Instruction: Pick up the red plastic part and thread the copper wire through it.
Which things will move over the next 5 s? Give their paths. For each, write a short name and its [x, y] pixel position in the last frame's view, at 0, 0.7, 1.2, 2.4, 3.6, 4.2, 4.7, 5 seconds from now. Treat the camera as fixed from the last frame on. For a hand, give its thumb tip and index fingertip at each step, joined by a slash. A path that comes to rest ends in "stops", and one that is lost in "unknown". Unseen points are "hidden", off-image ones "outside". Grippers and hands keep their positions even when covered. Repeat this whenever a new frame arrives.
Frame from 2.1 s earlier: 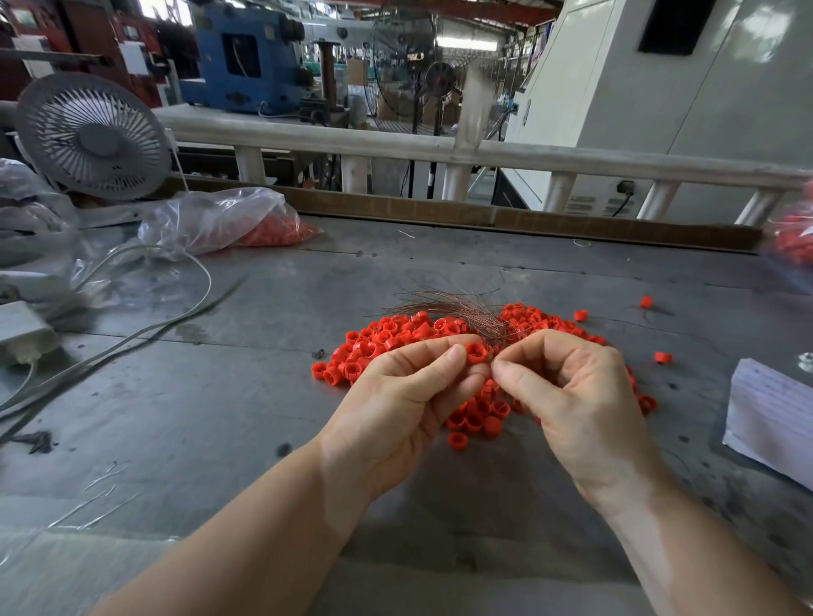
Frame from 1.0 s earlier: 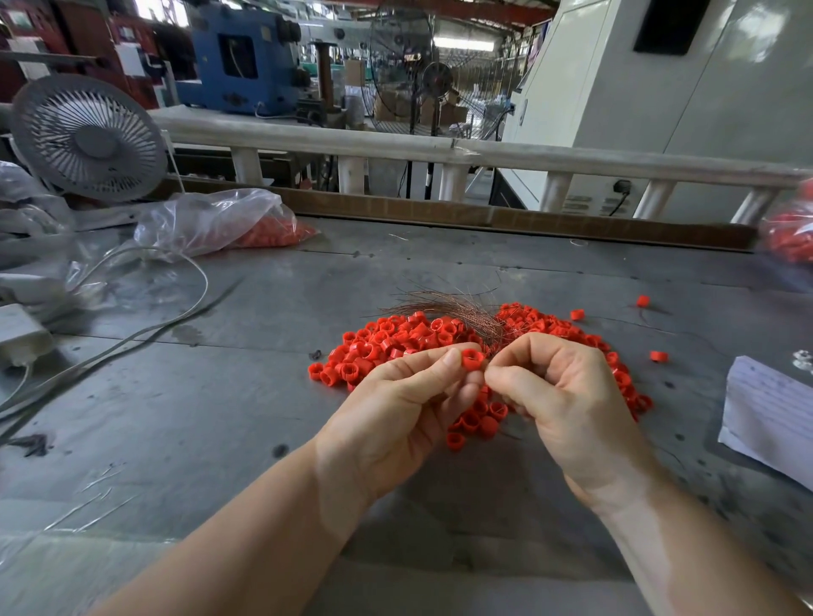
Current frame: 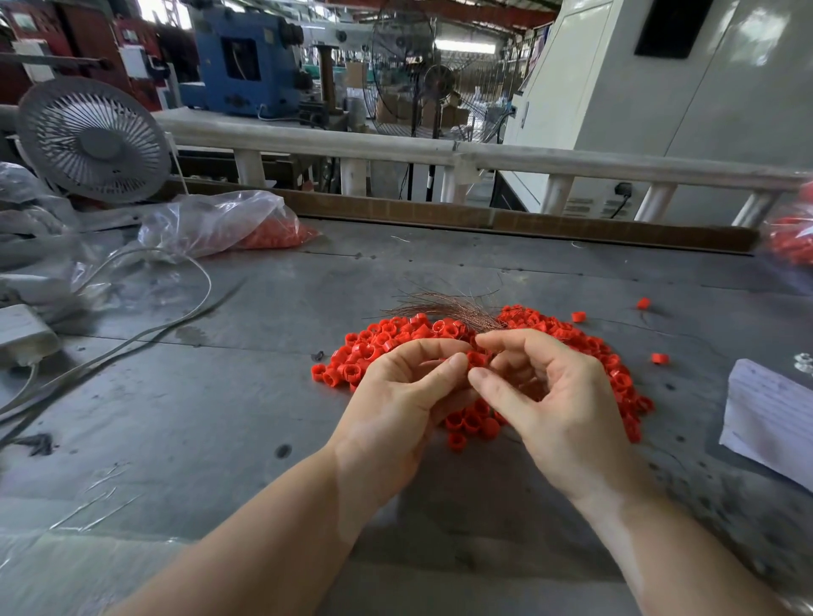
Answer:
red plastic cap: [476, 361] [484, 354] [480, 361] [470, 356] [478, 353] [463, 350] [462, 364] [464, 366]
thin copper wire strand: hidden hidden hidden [481, 362] [494, 364] [481, 369] [508, 367] hidden
left hand: [467, 359]/[474, 351] [483, 372]/[482, 362] [473, 374]/[476, 374] [471, 364]/[488, 350] [473, 361]/[494, 346] [459, 354]/[475, 341] [461, 371]/[475, 360] [464, 374]/[476, 363]
right hand: [460, 367]/[467, 349] [475, 361]/[475, 348] [471, 369]/[472, 355] [474, 357]/[476, 363] [494, 371]/[488, 379] [466, 379]/[468, 381] [509, 354]/[512, 362] [561, 367]/[551, 357]

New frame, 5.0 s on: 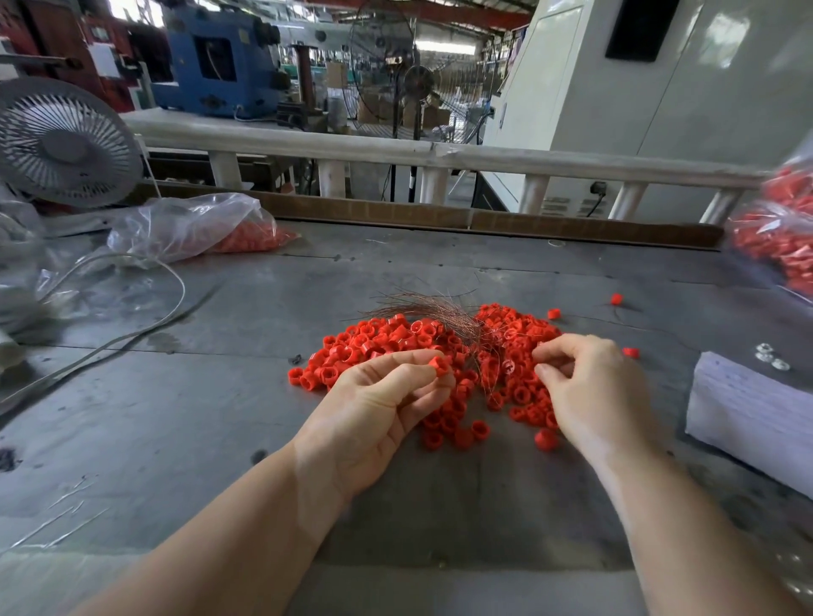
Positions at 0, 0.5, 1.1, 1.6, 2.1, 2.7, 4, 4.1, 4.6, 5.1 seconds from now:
red plastic cap: [440, 366] [435, 353] [439, 347] [438, 347] [441, 356] [442, 356] [444, 363] stops
red plastic insert with wire: hidden hidden hidden [494, 339] [485, 335] [465, 348] [453, 360] stops
left hand: [440, 374]/[450, 362] [432, 360]/[448, 344] [432, 354]/[452, 333] [432, 355]/[452, 335] [436, 367]/[454, 344] [439, 368]/[454, 344] [446, 373]/[459, 355] stops
right hand: [536, 363]/[526, 353] [527, 380]/[520, 369] [525, 370]/[521, 374] [489, 340]/[494, 340] [492, 352]/[486, 335] [458, 351]/[461, 353] [458, 359]/[463, 365] [461, 359]/[465, 364] [461, 359]/[461, 361] [463, 359]/[466, 367]

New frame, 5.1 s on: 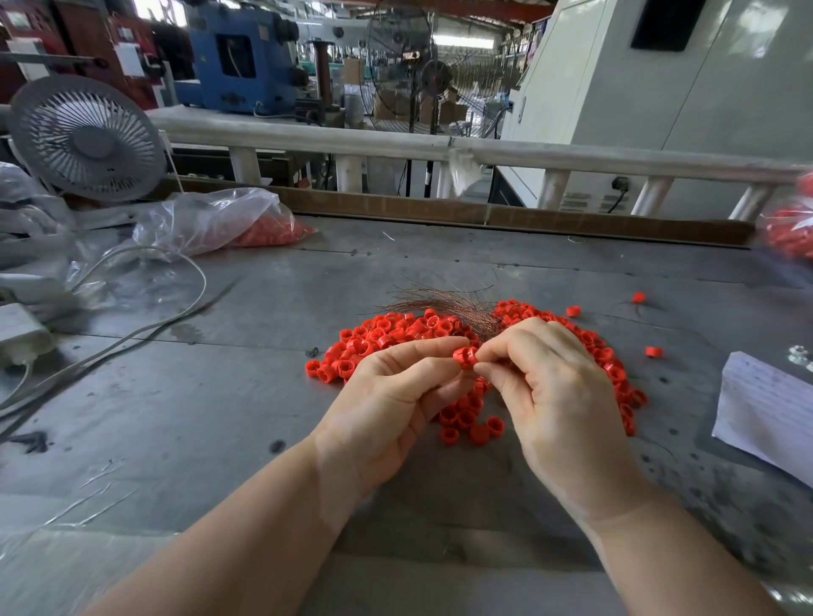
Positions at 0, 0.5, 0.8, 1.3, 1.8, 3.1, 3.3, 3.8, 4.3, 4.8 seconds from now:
red plastic insert with wire: [471, 356] [470, 355] [491, 334] [495, 333] [487, 337] [471, 357] [471, 355] [478, 348] [475, 351] [472, 355]
right hand: [480, 355]/[484, 362] [478, 353]/[473, 359] [491, 344]/[487, 334] [503, 348]/[492, 336] [485, 342]/[488, 344] [488, 350]/[482, 357] [489, 350]/[484, 358] [497, 343]/[492, 347] [493, 343]/[487, 350] [491, 347]/[483, 354]

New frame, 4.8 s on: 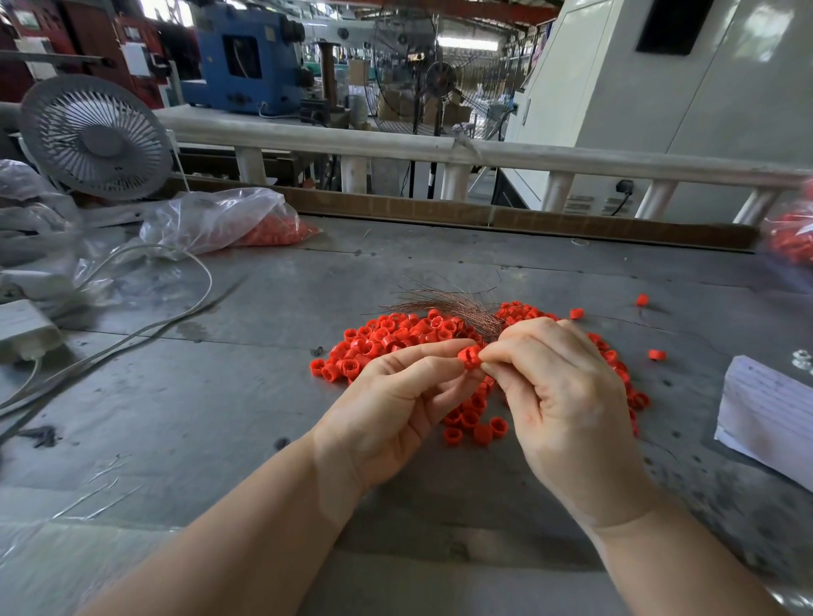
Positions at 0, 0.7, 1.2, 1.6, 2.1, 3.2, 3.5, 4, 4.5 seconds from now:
left hand: [463, 368]/[484, 345] [464, 372]/[483, 356] [465, 372]/[483, 359] [472, 376]/[487, 365] [464, 365]/[479, 352] [464, 368]/[475, 358] stops
right hand: [496, 348]/[488, 355] [493, 356]/[487, 367] [492, 354]/[489, 366] [494, 354]/[490, 367] [496, 351]/[491, 358] [490, 357]/[485, 366] [489, 359]/[487, 368] stops

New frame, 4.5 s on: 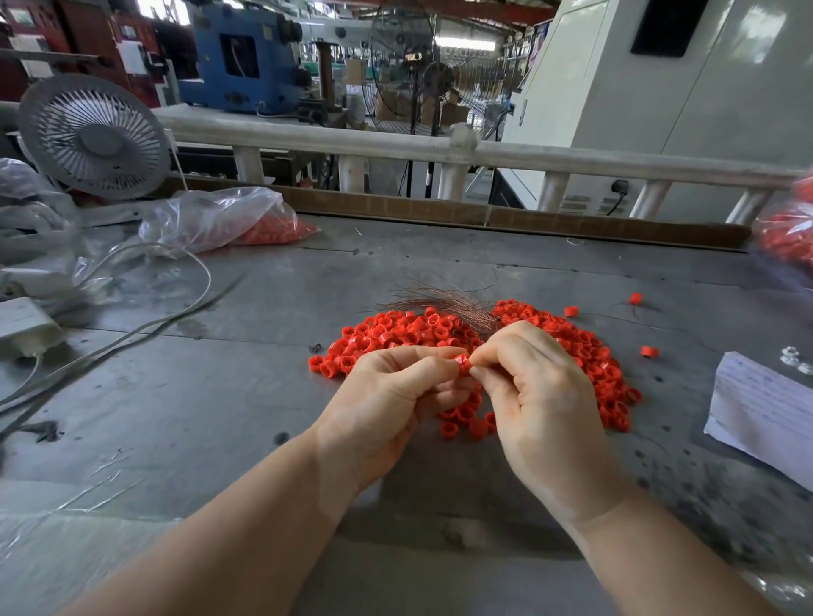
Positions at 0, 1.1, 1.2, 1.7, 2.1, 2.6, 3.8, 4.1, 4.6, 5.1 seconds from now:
red plastic cap: [460, 363] [458, 340] [457, 339] [457, 336] [454, 332] [468, 312] [464, 321] stops
red plastic insert with wire: [466, 363] [486, 333] [486, 332] [486, 331] [491, 327] [495, 286] [487, 316] stops
left hand: [456, 365]/[469, 359] [456, 351]/[475, 330] [453, 349]/[475, 328] [450, 349]/[471, 324] [449, 343]/[468, 319] [468, 317]/[479, 304] [461, 331]/[478, 311] stops
right hand: [479, 357]/[477, 366] [488, 340]/[484, 332] [488, 338]/[483, 333] [487, 337]/[483, 329] [492, 332]/[491, 338] [489, 286]/[493, 294] [488, 322]/[485, 324] stops

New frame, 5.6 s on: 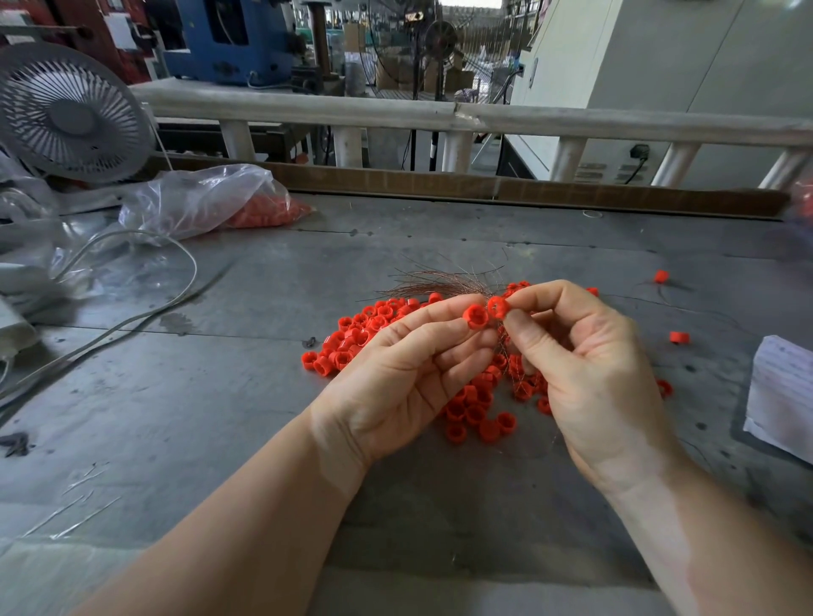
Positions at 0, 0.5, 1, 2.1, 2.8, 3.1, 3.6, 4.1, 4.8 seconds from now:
red plastic insert with wire: [497, 307] [492, 311] [492, 311] [496, 309] [483, 321] stops
left hand: [471, 329]/[495, 303] [473, 328]/[494, 301] [473, 329]/[494, 302] [473, 329]/[497, 303] [469, 332]/[495, 308] [470, 333]/[497, 310] [472, 333]/[498, 314] [477, 334]/[494, 319] [473, 328]/[487, 319]
right hand: [502, 311]/[493, 306] [490, 315]/[491, 314] [490, 314]/[491, 313] [502, 311]/[495, 312] [511, 314]/[498, 315] [510, 316]/[500, 318] [501, 317]/[498, 326] [501, 322]/[498, 335] [496, 329]/[491, 336]

